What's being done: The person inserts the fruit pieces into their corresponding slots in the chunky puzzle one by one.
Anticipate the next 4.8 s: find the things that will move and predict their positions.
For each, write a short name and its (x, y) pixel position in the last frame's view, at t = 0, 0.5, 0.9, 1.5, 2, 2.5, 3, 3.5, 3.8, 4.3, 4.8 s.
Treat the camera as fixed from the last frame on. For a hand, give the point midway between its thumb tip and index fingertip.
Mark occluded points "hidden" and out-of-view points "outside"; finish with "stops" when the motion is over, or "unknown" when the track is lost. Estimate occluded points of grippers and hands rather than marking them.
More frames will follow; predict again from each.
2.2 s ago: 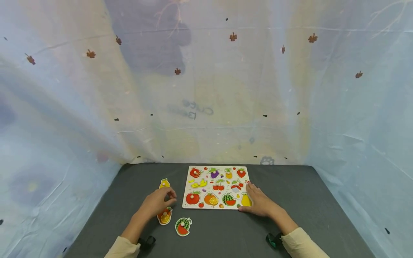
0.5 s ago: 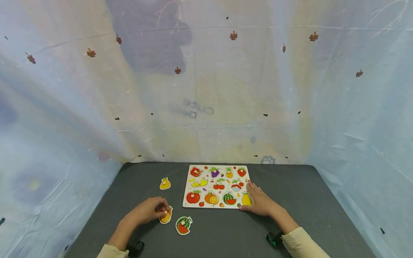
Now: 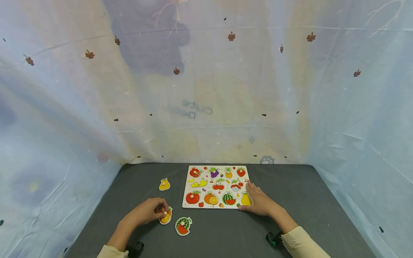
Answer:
orange fruit puzzle piece: (165, 215) (170, 211) (173, 206) (184, 200) (196, 199) (205, 197) (210, 198) stops
left hand: (164, 216) (168, 210) (171, 206) (181, 199) (193, 199) (202, 198) (207, 198) stops

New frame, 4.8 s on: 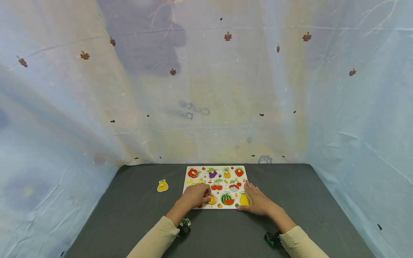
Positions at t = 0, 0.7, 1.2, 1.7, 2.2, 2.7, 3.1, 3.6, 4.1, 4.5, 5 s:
watermelon puzzle piece: (183, 226) (183, 226) (183, 226) (183, 226) (183, 226) (182, 228) (182, 228) (184, 225) (189, 212) (198, 205) (210, 200)
left hand: (207, 200) (197, 199) (188, 206) (183, 217) (180, 225) (179, 227) (179, 227) (180, 225) (185, 213) (194, 206) (206, 201)

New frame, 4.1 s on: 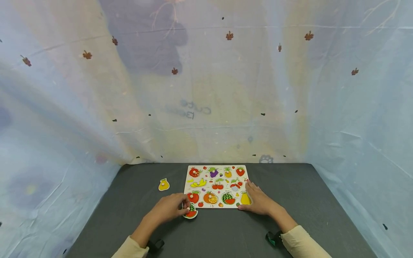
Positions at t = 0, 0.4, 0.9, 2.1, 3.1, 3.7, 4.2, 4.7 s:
watermelon puzzle piece: (190, 211) (199, 204) (211, 199) (227, 199) stops
left hand: (186, 212) (195, 205) (207, 200) (224, 198) (225, 199) (220, 199) (205, 192) (187, 187)

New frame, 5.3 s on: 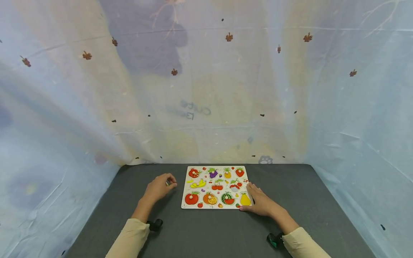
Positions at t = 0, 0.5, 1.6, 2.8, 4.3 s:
yellow pear puzzle piece: (163, 186) (163, 186) (164, 186) (187, 181) (217, 185)
left hand: (172, 185) (164, 185) (160, 186) (183, 181) (215, 186)

